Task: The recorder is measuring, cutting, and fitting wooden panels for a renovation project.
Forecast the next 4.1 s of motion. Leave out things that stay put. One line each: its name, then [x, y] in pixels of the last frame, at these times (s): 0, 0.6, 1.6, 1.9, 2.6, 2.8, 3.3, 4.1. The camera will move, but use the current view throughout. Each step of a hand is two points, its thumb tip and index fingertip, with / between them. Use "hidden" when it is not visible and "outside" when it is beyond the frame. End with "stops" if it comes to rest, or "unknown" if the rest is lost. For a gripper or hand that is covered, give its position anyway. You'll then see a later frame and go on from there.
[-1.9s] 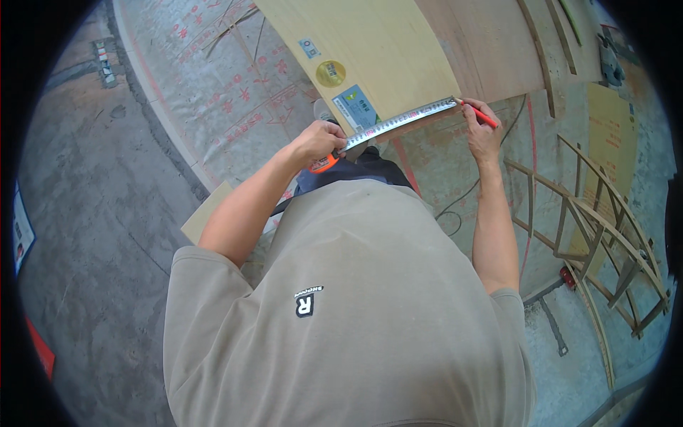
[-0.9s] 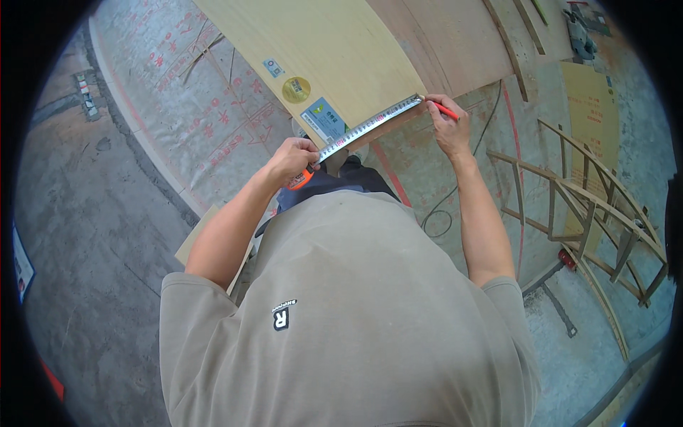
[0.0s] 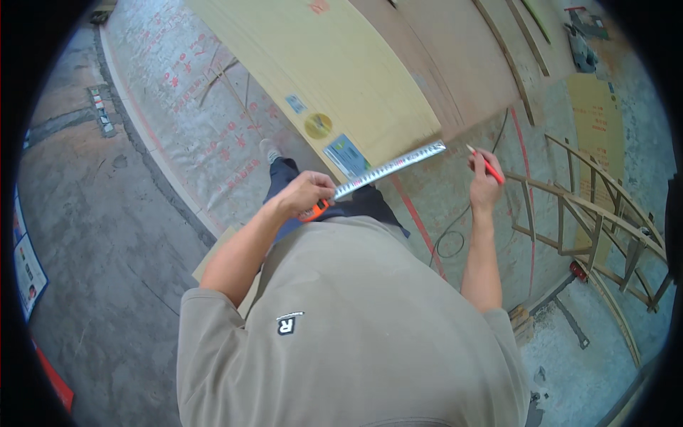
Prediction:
orange tape measure: [315, 210] [201, 97] [201, 32] [202, 34] [204, 32] [200, 29] [201, 31] [195, 38]
red pencil: [488, 165] [311, 34] outside outside outside outside outside outside
left hand: [333, 193]/[334, 195] [175, 68]/[177, 69] outside outside outside outside outside outside
right hand: [479, 155]/[476, 151] [298, 32]/[300, 28] outside outside outside outside outside outside

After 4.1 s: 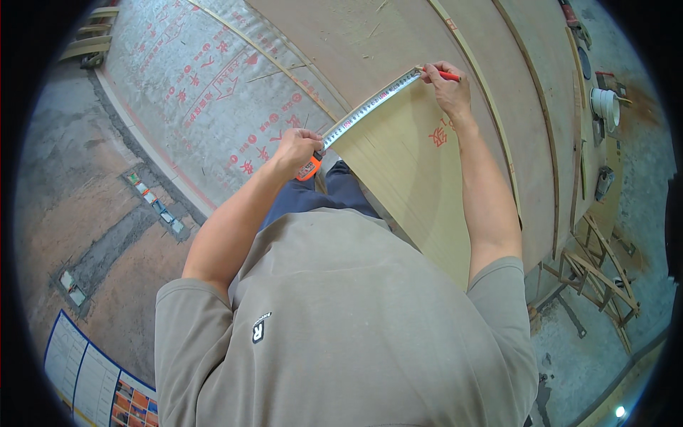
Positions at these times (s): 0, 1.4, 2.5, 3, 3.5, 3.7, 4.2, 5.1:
orange tape measure: [309, 168] [312, 140] hidden hidden hidden [385, 258] stops
red pencil: [444, 75] [277, 102] hidden [141, 18] [113, 49] [111, 66] [111, 115] [169, 209]
left hand: [321, 145]/[321, 143] [243, 107]/[252, 113] unknown
right hand: [428, 65]/[425, 70] [260, 90]/[260, 96] [192, 16]/[197, 18] [135, 24]/[142, 22] [111, 49]/[114, 50] [111, 80]/[117, 80] [108, 105]/[115, 109] [168, 187]/[174, 196]

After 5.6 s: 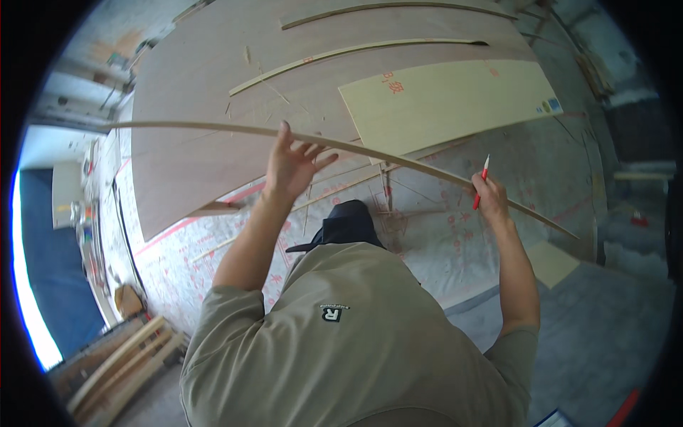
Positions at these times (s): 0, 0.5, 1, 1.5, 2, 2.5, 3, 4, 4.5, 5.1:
red pencil: [481, 183] [471, 101] [465, 96] [486, 87] [479, 80] [483, 79] [484, 80] [517, 76] stops
long wide plywood strip: [357, 149] [385, 77] [420, 76] [458, 65] [470, 52] [471, 44] [473, 45] [434, 36] [428, 39] [423, 40]
left hand: [286, 125]/[312, 129] [311, 108]/[317, 113] [307, 137]/[311, 140] [344, 115]/[342, 128] [364, 123]/[354, 97] [364, 117]/[355, 92] [362, 117]/[355, 92] [337, 128]/[325, 103] stops
right hand: [474, 187]/[474, 183] [469, 103]/[461, 96] [465, 98]/[463, 98] [479, 93]/[479, 87] [479, 91]/[470, 73] [482, 89]/[473, 72] [482, 87]/[473, 72] [517, 87]/[504, 67] stops

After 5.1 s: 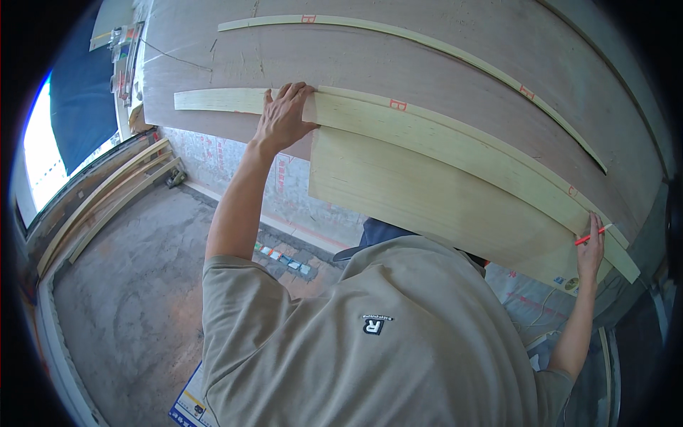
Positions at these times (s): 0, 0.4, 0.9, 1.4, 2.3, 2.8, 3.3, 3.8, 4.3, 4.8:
red pencil: [591, 235] [591, 239] [588, 232] [595, 250] [349, 91] [357, 91] [565, 189] [631, 258] [601, 235] [550, 305]
long wide plywood strip: [448, 144] [457, 150] [505, 174] [480, 159] [391, 129] [395, 129] [499, 173] [516, 184] [535, 184] [407, 222]
left hand: [313, 125]/[312, 90] [312, 123]/[315, 91] [293, 120]/[302, 86] [363, 159]/[363, 110] [459, 207]/[469, 174] [464, 207]/[473, 174] [436, 186]/[451, 152] [423, 176]/[444, 148] [456, 161]/[447, 134] [379, 221]/[398, 202]
right hand: [581, 237]/[593, 212] [583, 235]/[591, 217] [578, 236]/[588, 215] [580, 234]/[593, 214] [339, 95]/[338, 91] [346, 96]/[346, 92] [557, 191]/[553, 184] [628, 258]/[627, 253] [586, 241]/[602, 223] [531, 307]/[546, 297]

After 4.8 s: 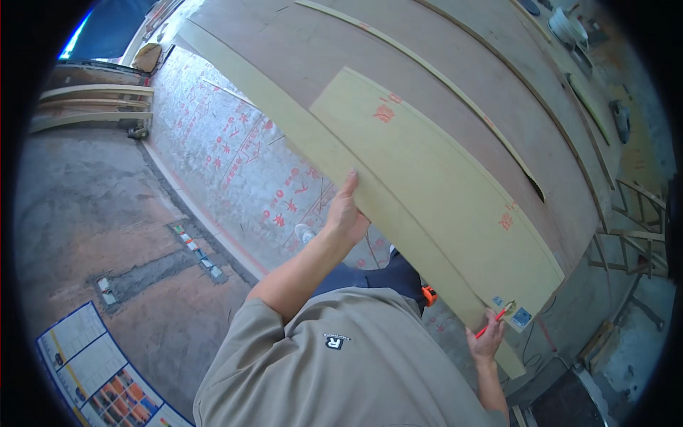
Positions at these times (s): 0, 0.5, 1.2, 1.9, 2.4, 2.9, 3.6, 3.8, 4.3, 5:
red pencil: [491, 322] [298, 224] hidden hidden hidden hidden hidden hidden hidden hidden
long wide plywood strip: [368, 197] [68, 202] [87, 125] [77, 132] [71, 126] [100, 121] hidden hidden hidden hidden
narrow pale wood strip: [443, 80] [443, 80] [443, 80] [443, 80] [443, 80] [443, 80] [443, 80] [443, 80] [443, 80] [403, 49]
left hand: [353, 171]/[371, 168] [103, 146]/[115, 132] [66, 126]/[69, 125] [77, 126]/[79, 129] [81, 118]/[83, 120] [91, 120]/[93, 121] [147, 86]/[152, 81] [157, 72]/[163, 66] [276, 34]/[291, 21] [356, 30]/[359, 27]
right hand: [469, 329]/[488, 312] [283, 241]/[285, 224] [215, 144]/[225, 144] [158, 107]/[161, 108] [158, 89]/[161, 88] [144, 115]/[148, 114] [151, 160]/[156, 162] [154, 164]/[159, 166] [176, 191]/[182, 195] [306, 233]/[308, 233]

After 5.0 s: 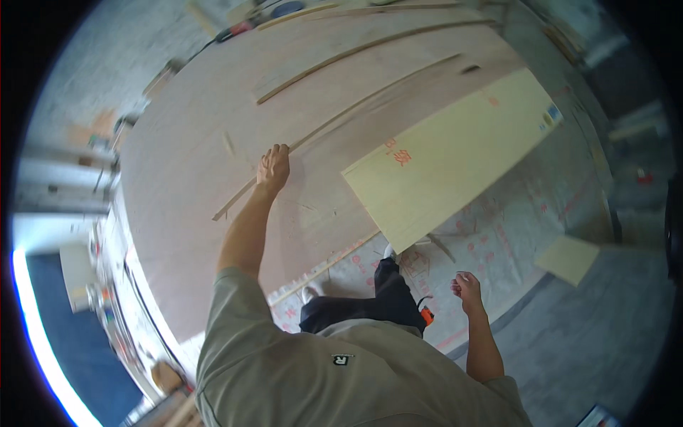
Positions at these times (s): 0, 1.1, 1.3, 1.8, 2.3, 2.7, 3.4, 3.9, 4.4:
pale plywood panel with stickers: [459, 155] [459, 155] [459, 155] [459, 155] [459, 155] [459, 155] [459, 155] [479, 133] [494, 144]
narrow pale wood strip: [320, 128] [251, 382] [242, 342] [320, 231] [394, 396] [408, 349] [465, 213] hidden hidden
thin wood sliver: hidden [391, 82] [391, 82] [391, 82] [401, 93] [431, 231] hidden hidden hidden
left hand: [290, 156]/[288, 153] [261, 372]/[264, 374] [274, 351]/[276, 353] [340, 317]/[338, 320] [404, 388]/[404, 391] [410, 345]/[406, 346] [520, 202]/[524, 204] [507, 142]/[502, 143] [522, 158]/[513, 165]
right hand: [457, 276]/[456, 275] [467, 252]/[463, 254] [474, 251]/[471, 254] [447, 138]/[449, 126] [422, 99]/[419, 95] [467, 251]/[457, 253] [561, 182]/[557, 179] [566, 122]/[561, 122] [543, 76]/[542, 78]

